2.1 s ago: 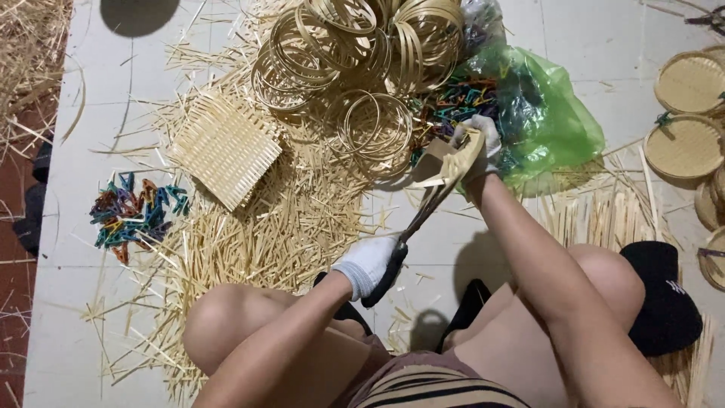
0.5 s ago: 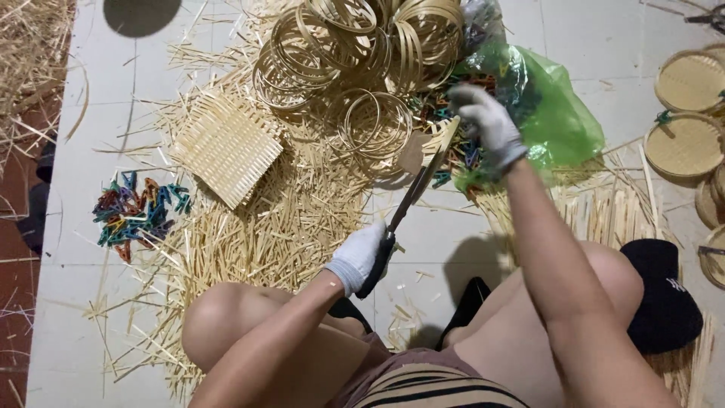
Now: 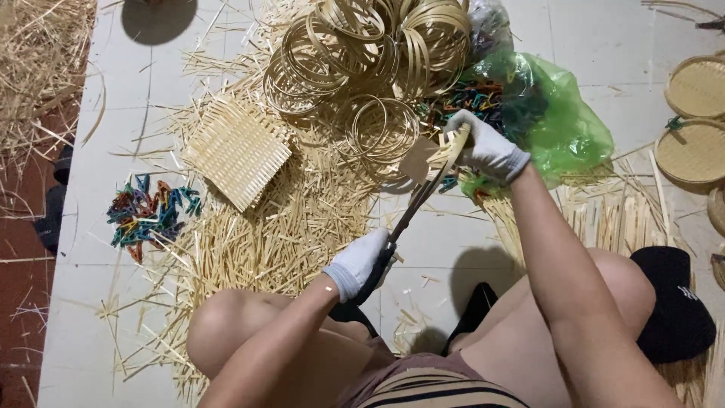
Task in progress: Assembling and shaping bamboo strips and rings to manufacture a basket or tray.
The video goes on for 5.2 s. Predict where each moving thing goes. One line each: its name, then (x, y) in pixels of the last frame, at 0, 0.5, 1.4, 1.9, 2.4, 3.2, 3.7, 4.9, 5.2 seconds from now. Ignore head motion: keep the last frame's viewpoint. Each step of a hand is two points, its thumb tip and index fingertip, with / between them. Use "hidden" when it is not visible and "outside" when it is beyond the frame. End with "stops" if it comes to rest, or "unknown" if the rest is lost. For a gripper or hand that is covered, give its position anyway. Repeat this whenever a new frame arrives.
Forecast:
large black scissors: (400, 226) (395, 217) (393, 217) (395, 221) (394, 219) (338, 200) (296, 205) (295, 230) (295, 230)
round wooden mold with block handle: (421, 159) (409, 162) (419, 151) (416, 151) (416, 151) (430, 140) (439, 130) (423, 167) (415, 211)
round woven bamboo tray: (449, 153) (437, 160) (444, 152) (440, 161) (439, 162) (436, 159) (445, 154) (427, 164) (419, 206)
left hand: (388, 252)/(385, 247) (390, 236)/(386, 227) (384, 229)/(384, 254) (393, 248)/(381, 244) (392, 239)/(380, 237) (350, 214)/(337, 224) (296, 227)/(291, 224) (379, 141)/(392, 139) (384, 196)/(390, 199)
right hand: (444, 163)/(446, 133) (436, 173)/(439, 140) (436, 168)/(444, 138) (429, 169)/(438, 143) (427, 172)/(438, 136) (438, 160)/(441, 130) (464, 151)/(457, 128) (478, 192)/(469, 147) (441, 213)/(450, 184)

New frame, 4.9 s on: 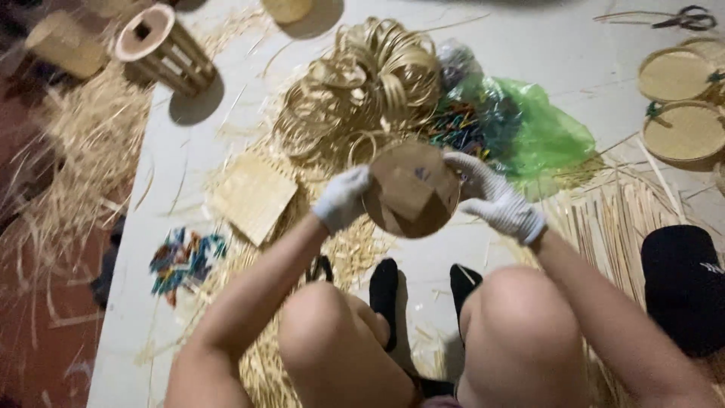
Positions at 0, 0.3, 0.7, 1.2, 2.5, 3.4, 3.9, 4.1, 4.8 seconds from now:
round wooden mold with block handle: (410, 192) (423, 234) (424, 271) (418, 275) (322, 228) stops
round woven bamboo tray: (412, 188) (425, 226) (427, 256) (420, 260) (420, 271) stops
left hand: (370, 171)/(384, 168) (393, 219)/(400, 221) (403, 248)/(406, 249) (410, 238)/(408, 252) (346, 225)/(336, 206) (394, 263)/(388, 263) (392, 251)/(393, 245) (394, 251)/(395, 249) (396, 245)/(394, 246)
right hand: (458, 211)/(442, 170) (445, 231)/(452, 202) (438, 247)/(447, 224) (430, 238)/(432, 245) (428, 240)/(427, 242) (442, 257)/(440, 256) (443, 275)/(455, 279) (424, 241)/(427, 245) (440, 254)/(442, 257)

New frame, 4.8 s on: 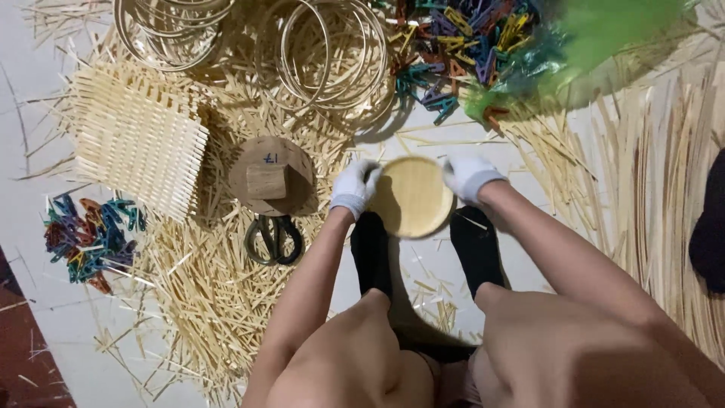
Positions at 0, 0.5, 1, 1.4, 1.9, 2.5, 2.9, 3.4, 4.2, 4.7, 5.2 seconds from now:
long thin bamboo strip: hidden hidden hidden hidden (663, 135) (534, 137) (495, 137) (496, 136) (492, 193) (491, 198) (472, 189)
left hand: (379, 168)/(376, 166) (385, 177)/(378, 174) (382, 175)/(378, 174) (385, 172)/(383, 168) (385, 176)/(379, 173) (374, 183)/(371, 178) (373, 189)/(373, 171) (374, 195)/(375, 175) (382, 177)/(376, 175) stops
right hand: (441, 167)/(444, 166) (405, 167)/(409, 164) (415, 163)/(418, 163) (439, 164)/(442, 159) (631, 162)/(644, 156) (475, 152)/(466, 148) (432, 161)/(431, 156) (428, 160)/(428, 153) (423, 170)/(424, 162) (420, 165)/(421, 159) (435, 116)/(433, 112)

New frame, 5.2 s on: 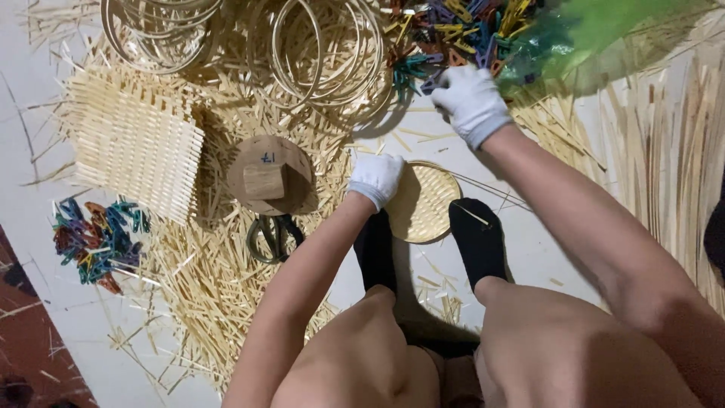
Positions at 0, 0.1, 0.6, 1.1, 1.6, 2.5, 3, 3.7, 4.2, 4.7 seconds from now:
round woven bamboo tray: (421, 202) (422, 200) (417, 204) (433, 173) (427, 186) stops
long thin bamboo strip: (481, 185) (477, 182) (499, 196) (493, 92) (455, 100) (435, 152) (423, 146) (424, 148) (430, 143) (421, 153)
teal plastic clothespin: (439, 84) (441, 111) (419, 162) (388, 173) (388, 202) (402, 225) (397, 229) (450, 226) (445, 226) hidden
left hand: (392, 171)/(392, 168) (394, 168)/(393, 168) (404, 170)/(394, 170) (389, 178)/(383, 184) (398, 178)/(389, 173) (396, 190)/(386, 186) (400, 159)/(406, 149) (393, 178)/(391, 160) (407, 153)/(412, 144) (393, 186)/(382, 180)
right hand: (442, 111)/(440, 106) (438, 119)/(440, 110) (420, 167)/(420, 153) (425, 128)/(418, 130) (407, 157)/(401, 153) (436, 163)/(433, 151) (433, 159)/(433, 152) (439, 156)/(438, 144) (439, 155)/(437, 147) (441, 157)/(447, 150)

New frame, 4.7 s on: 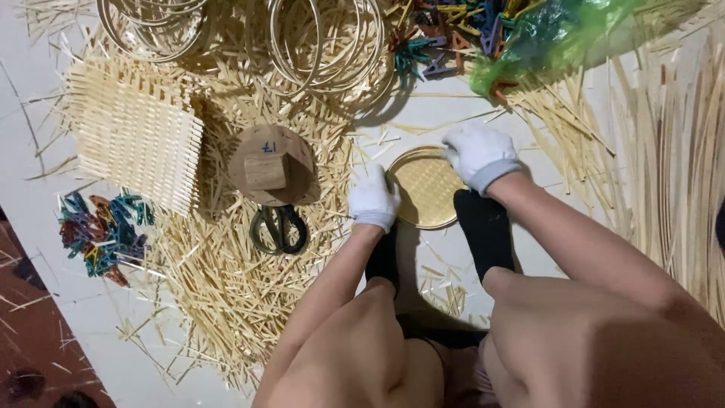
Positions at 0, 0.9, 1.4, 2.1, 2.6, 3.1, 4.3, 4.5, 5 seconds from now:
round wooden mold with block handle: (271, 167) (271, 167) (271, 167) (271, 167) (271, 167) (271, 167) (271, 167) (271, 167) (244, 165)
long thin bamboo strip: (421, 150) (432, 146) (408, 161) (412, 161) (411, 162) (417, 164) hidden hidden hidden
teal plastic clothespin: hidden hidden hidden hidden (425, 160) (445, 158) hidden hidden hidden
square woven bamboo mat: (135, 135) (135, 135) (135, 135) (135, 135) (135, 135) (135, 135) (287, 69) (399, 83) (403, 178)
left hand: (394, 183)/(382, 177) (405, 160)/(415, 148) (390, 174)/(389, 167) (398, 169)/(392, 169) (397, 171)/(393, 171) (362, 162)/(357, 162) (217, 163)/(228, 155) (282, 160)/(285, 138) (256, 176)/(216, 145)
right hand: (441, 153)/(448, 146) (438, 154)/(449, 142) (429, 158)/(430, 157) (428, 161)/(431, 154) (429, 164)/(430, 154) (454, 157)/(446, 149) (436, 151)/(409, 132) (445, 127)/(438, 104) (436, 176)/(434, 164)

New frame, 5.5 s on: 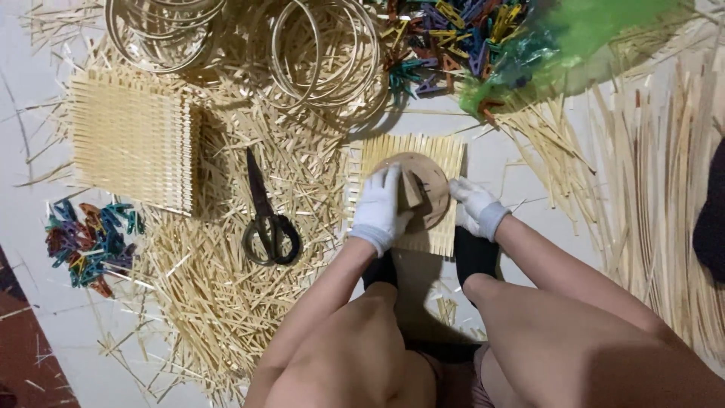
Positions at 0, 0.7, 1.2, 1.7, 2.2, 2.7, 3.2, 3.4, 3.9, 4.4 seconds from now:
left hand: (410, 213)/(400, 163) (412, 216)/(397, 166) (414, 216)/(395, 168) (414, 214)/(395, 166) (413, 213)/(395, 164) (412, 213)/(396, 162) (412, 213)/(397, 162) (413, 212)/(398, 162) (414, 210)/(392, 162) (338, 165)/(331, 154)
right hand: (451, 182)/(447, 177) (452, 179)/(458, 174) (452, 176)/(456, 168) (451, 175)/(449, 169) (452, 176)/(453, 169) (452, 177)/(453, 171) (452, 176)/(452, 171) (453, 177)/(455, 171) (439, 177)/(431, 176) (435, 191)/(426, 179)

